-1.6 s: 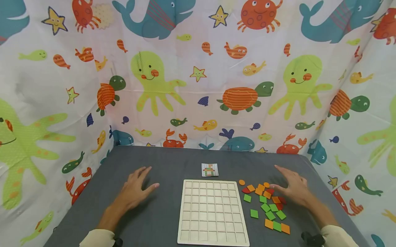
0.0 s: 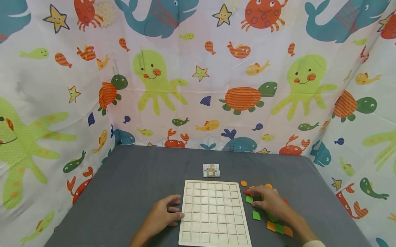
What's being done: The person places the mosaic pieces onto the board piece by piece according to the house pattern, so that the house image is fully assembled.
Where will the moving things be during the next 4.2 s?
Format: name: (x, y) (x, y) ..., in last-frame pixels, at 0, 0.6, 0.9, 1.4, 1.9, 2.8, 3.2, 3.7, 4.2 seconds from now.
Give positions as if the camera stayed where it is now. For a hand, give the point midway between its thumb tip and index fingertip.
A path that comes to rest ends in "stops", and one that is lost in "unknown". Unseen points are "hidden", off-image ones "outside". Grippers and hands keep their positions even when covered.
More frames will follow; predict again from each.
green square tile: (249, 200) (247, 199) (239, 200) (226, 204) (212, 208) (199, 215) (197, 215) stops
right hand: (249, 197) (249, 197) (242, 196) (228, 199) (214, 204) (200, 210) (197, 211) (197, 212) (211, 205)

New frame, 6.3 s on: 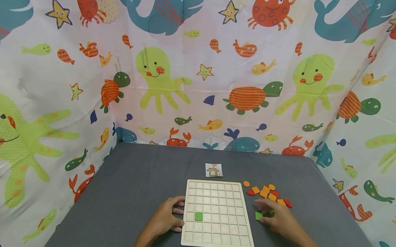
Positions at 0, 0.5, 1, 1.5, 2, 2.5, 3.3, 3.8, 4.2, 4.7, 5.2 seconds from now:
green square tile: (259, 216) (259, 216) (255, 213) (244, 212) (231, 213) (220, 216) (205, 225) (202, 225) (200, 225) stops
right hand: (258, 209) (259, 210) (256, 208) (245, 207) (232, 207) (221, 212) (206, 220) (202, 220) (200, 219) (199, 221) (203, 217)

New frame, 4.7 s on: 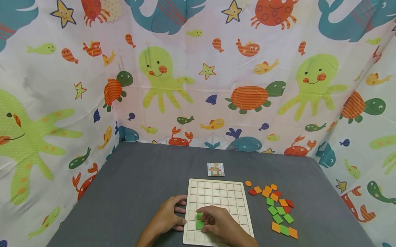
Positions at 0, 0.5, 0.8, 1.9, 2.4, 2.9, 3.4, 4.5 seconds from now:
right hand: (201, 220) (205, 217) (214, 209) (256, 191) (266, 194) (270, 199) (272, 203) (270, 203)

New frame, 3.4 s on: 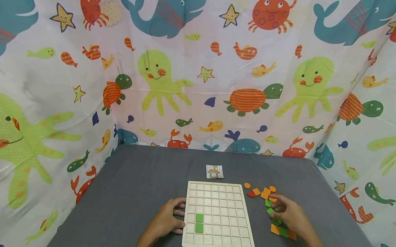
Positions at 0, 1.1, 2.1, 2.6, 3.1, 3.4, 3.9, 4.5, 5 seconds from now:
green square tile: (270, 211) (270, 211) (252, 204) (234, 208) (219, 215) (211, 220) (201, 229) (199, 236) (198, 238)
right hand: (270, 204) (269, 205) (252, 198) (234, 201) (218, 210) (210, 215) (200, 224) (196, 233) (196, 234)

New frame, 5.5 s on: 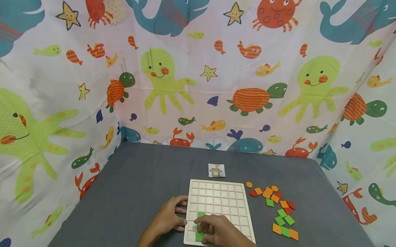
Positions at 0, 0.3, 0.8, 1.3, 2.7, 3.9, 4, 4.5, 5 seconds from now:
orange square tile: (277, 228) (277, 228) (277, 228) (277, 228) (277, 228) (273, 224) (273, 224) (270, 219) (256, 214)
right hand: (199, 231) (199, 231) (205, 223) (226, 206) (267, 211) (270, 217) (271, 218) (269, 211) (254, 206)

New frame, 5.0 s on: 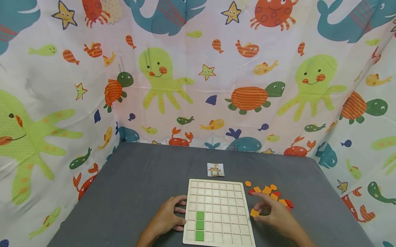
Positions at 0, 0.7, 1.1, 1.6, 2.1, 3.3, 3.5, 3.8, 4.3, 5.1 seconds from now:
orange square tile: (254, 213) (234, 216) (225, 218) (217, 226) (211, 232) (208, 236) stops
right hand: (252, 205) (232, 209) (224, 211) (215, 219) (209, 224) (209, 228) (211, 224) (220, 214) (240, 204) (270, 208)

